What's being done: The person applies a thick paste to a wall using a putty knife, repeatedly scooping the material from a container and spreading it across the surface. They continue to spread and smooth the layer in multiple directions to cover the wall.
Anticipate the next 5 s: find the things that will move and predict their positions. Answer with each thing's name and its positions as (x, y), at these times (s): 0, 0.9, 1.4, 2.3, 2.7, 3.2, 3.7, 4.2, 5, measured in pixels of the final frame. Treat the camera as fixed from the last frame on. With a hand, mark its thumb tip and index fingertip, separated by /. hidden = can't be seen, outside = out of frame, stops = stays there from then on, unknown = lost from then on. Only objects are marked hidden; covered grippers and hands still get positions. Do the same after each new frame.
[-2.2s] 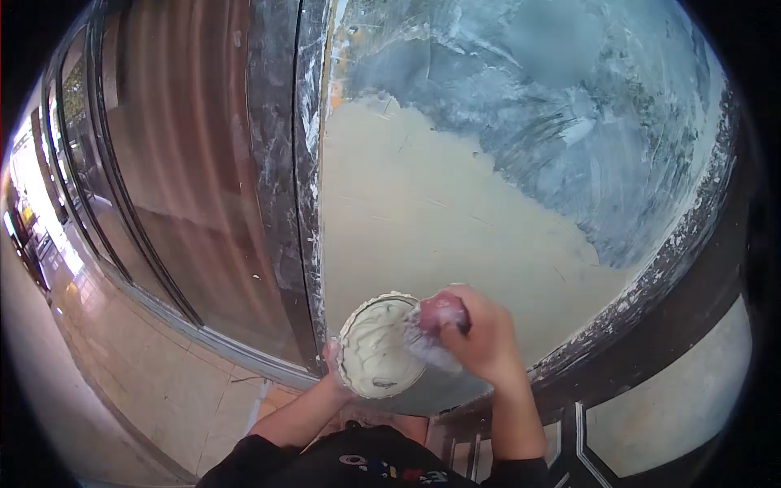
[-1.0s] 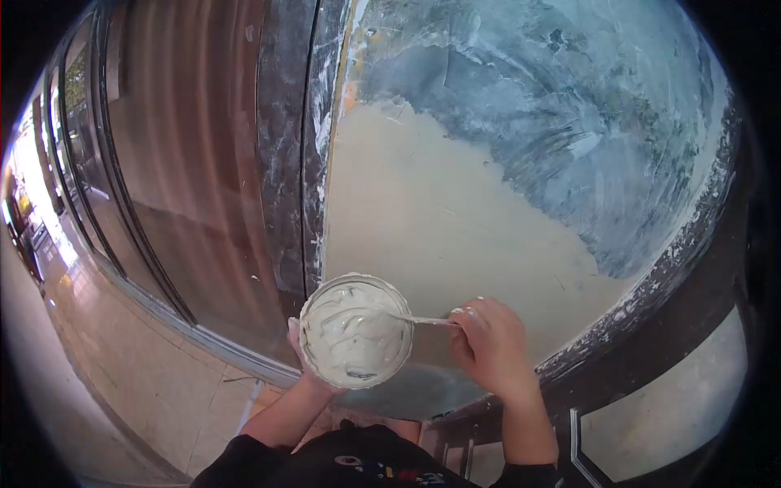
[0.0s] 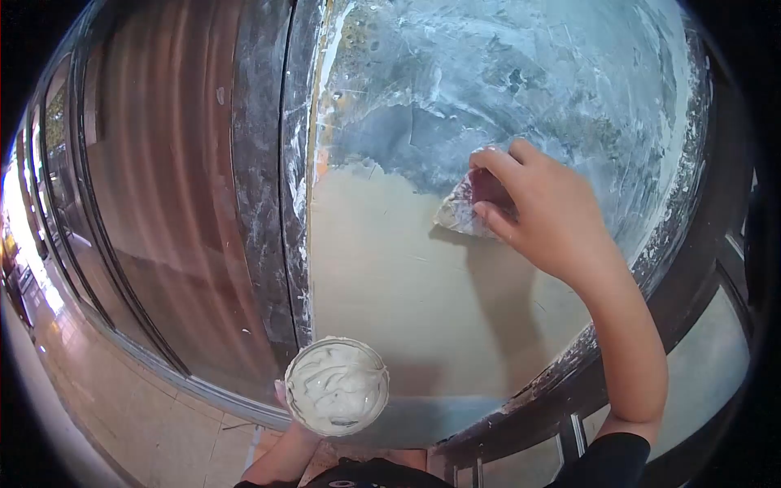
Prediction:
round container of paste: (337, 387) (342, 389) (352, 397) (369, 403) (373, 406) (375, 405) hidden hidden hidden
red-handled putty knife: (471, 203) (454, 192) (493, 163) (486, 223) (530, 173) (512, 215) (455, 241) (435, 181) (319, 223)
left hand: (270, 375)/(331, 342) (280, 379)/(341, 350) (293, 384)/(350, 357) (312, 391)/(365, 366) (317, 392)/(368, 369) (320, 391)/(372, 369) unknown
right hand: (496, 200)/(488, 170) (478, 188)/(480, 166) (513, 166)/(518, 142) (513, 213)/(517, 186) (542, 189)/(547, 163) (539, 206)/(547, 181) (480, 247)/(483, 226) (461, 194)/(461, 175) (345, 236)/(336, 216)

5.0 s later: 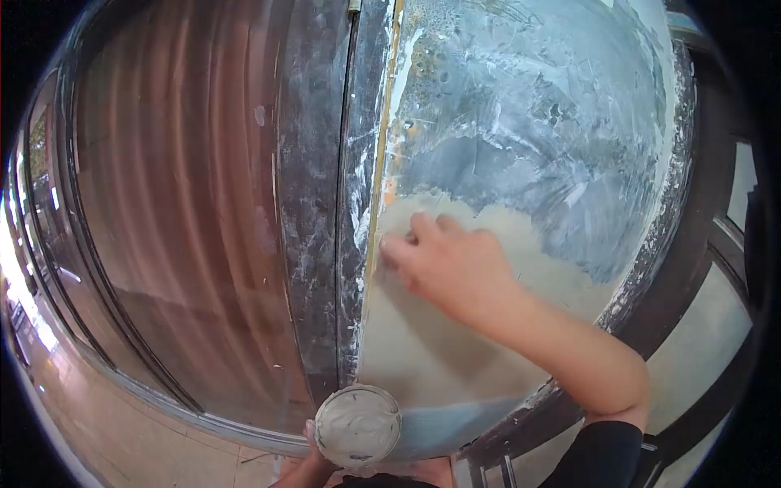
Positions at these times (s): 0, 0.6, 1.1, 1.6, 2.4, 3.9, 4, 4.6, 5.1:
round container of paste: hidden hidden (399, 432) (430, 430) hidden (503, 411) (499, 412) (470, 416) (450, 422)
red-handled putty knife: (393, 254) (506, 294) (525, 314) (547, 371) (528, 384) (551, 373) (552, 369) (527, 364) (576, 231)
right hand: (420, 264)/(412, 245) (513, 296)/(528, 281) (541, 313)/(557, 303) (555, 369)/(556, 369) (532, 371)/(525, 361) (562, 368)/(557, 358) (563, 367)/(559, 356) (537, 368)/(540, 347) (589, 234)/(594, 211)

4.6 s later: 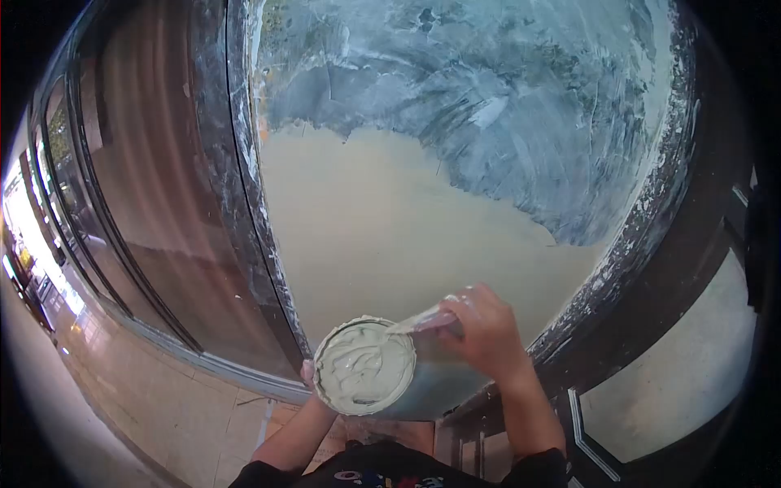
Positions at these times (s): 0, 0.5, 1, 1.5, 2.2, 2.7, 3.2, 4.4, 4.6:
round container of paste: (365, 366) (343, 366) (344, 362) (351, 362) (354, 360) (355, 363) hidden (358, 368) (356, 369)
red-handled putty knife: (427, 321) (486, 157) (452, 164) (492, 111) (483, 139) (495, 144) (475, 193) (488, 124) (431, 189)
left hand: (301, 359)/(357, 325) (280, 358)/(337, 321) (282, 352)/(336, 322) (291, 351)/(348, 320) (296, 350)/(350, 321) (299, 352)/(350, 322) unknown
right hand: (444, 330)/(445, 303) (505, 160)/(514, 131) (485, 151)/(496, 122) (501, 122)/(515, 98) (500, 140)/(513, 113) (508, 156)/(521, 129) (507, 182)/(519, 156) (493, 146)/(505, 123) (461, 182)/(467, 156)

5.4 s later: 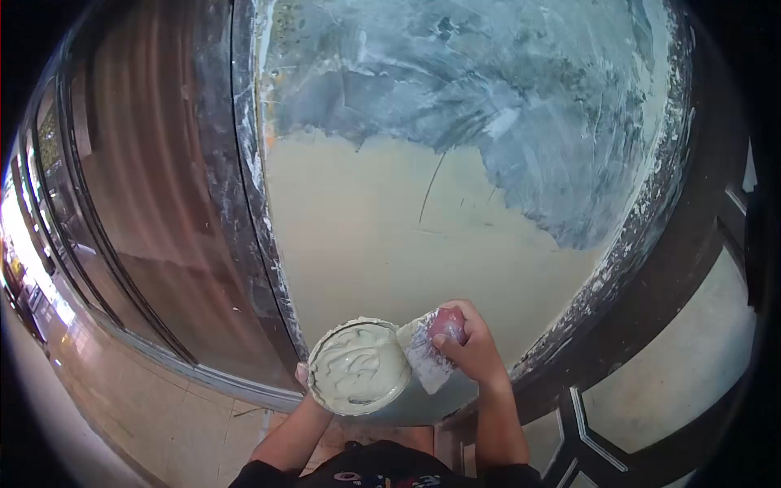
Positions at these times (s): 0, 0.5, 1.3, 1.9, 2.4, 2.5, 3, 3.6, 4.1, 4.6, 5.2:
round container of paste: (359, 367) (387, 386) (413, 367) (430, 378) (402, 375) (393, 372) (361, 363) (366, 366) (351, 366) hidden hidden
red-handled putty knife: (430, 343) (439, 342) (449, 379) (476, 342) (486, 311) (509, 257) (478, 171) (467, 159) (459, 109) (401, 132) (429, 244)
left hand: (292, 363)/(351, 324) (325, 394)/(382, 353) (358, 371)/(397, 335) (383, 396)/(420, 343) (343, 377)/(392, 333) (334, 373)/(388, 328) (302, 360)/(359, 323) (307, 356)/(365, 328) (295, 359)/(356, 331) unknown
right hand: (435, 336)/(441, 311) (442, 333)/(447, 316) (455, 381)/(455, 347) (480, 350)/(489, 327) (494, 313)/(508, 296) (512, 264)/(529, 247) (488, 178)/(506, 153) (476, 176)/(493, 150) (444, 133)/(469, 108) (404, 157)/(419, 126) (447, 230)/(474, 213)

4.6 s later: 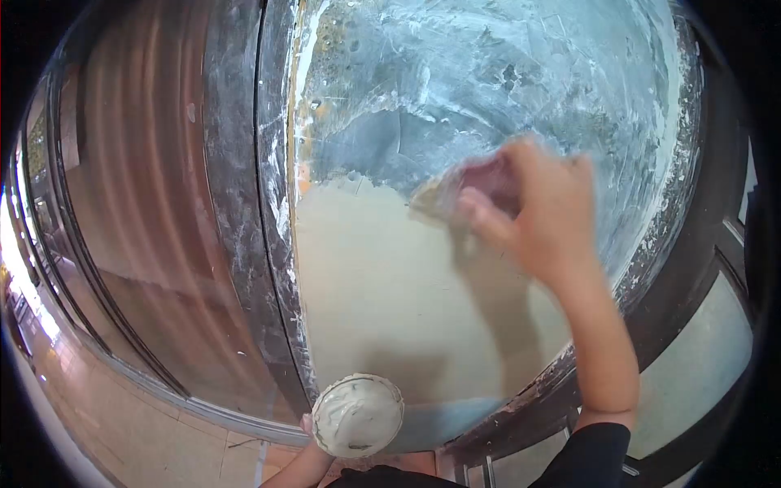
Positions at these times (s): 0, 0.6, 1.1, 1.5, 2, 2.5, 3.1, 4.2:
round container of paste: hidden hidden hidden hidden (401, 401) (445, 413) (455, 419) (411, 422)
red-handled putty knife: (466, 192) (474, 299) (453, 329) (522, 313) (481, 380) (502, 372) (512, 374) (557, 255)
right hand: (467, 218)/(487, 187) (491, 286)/(517, 268) (467, 324)/(486, 307) (518, 310)/(544, 305) (493, 383)/(501, 366) (514, 382)/(515, 377) (523, 387)/(531, 380) (570, 243)/(587, 227)

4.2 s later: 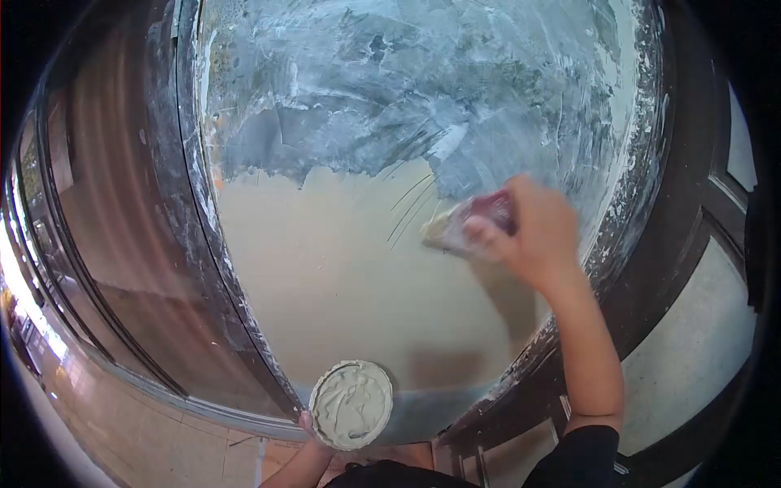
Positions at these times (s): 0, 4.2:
round container of paste: (351, 405) (348, 438)
red-handled putty knife: (472, 224) (457, 347)
left hand: (302, 413)/(345, 371) (303, 430)/(352, 407)
right hand: (484, 209)/(512, 190) (476, 356)/(497, 334)

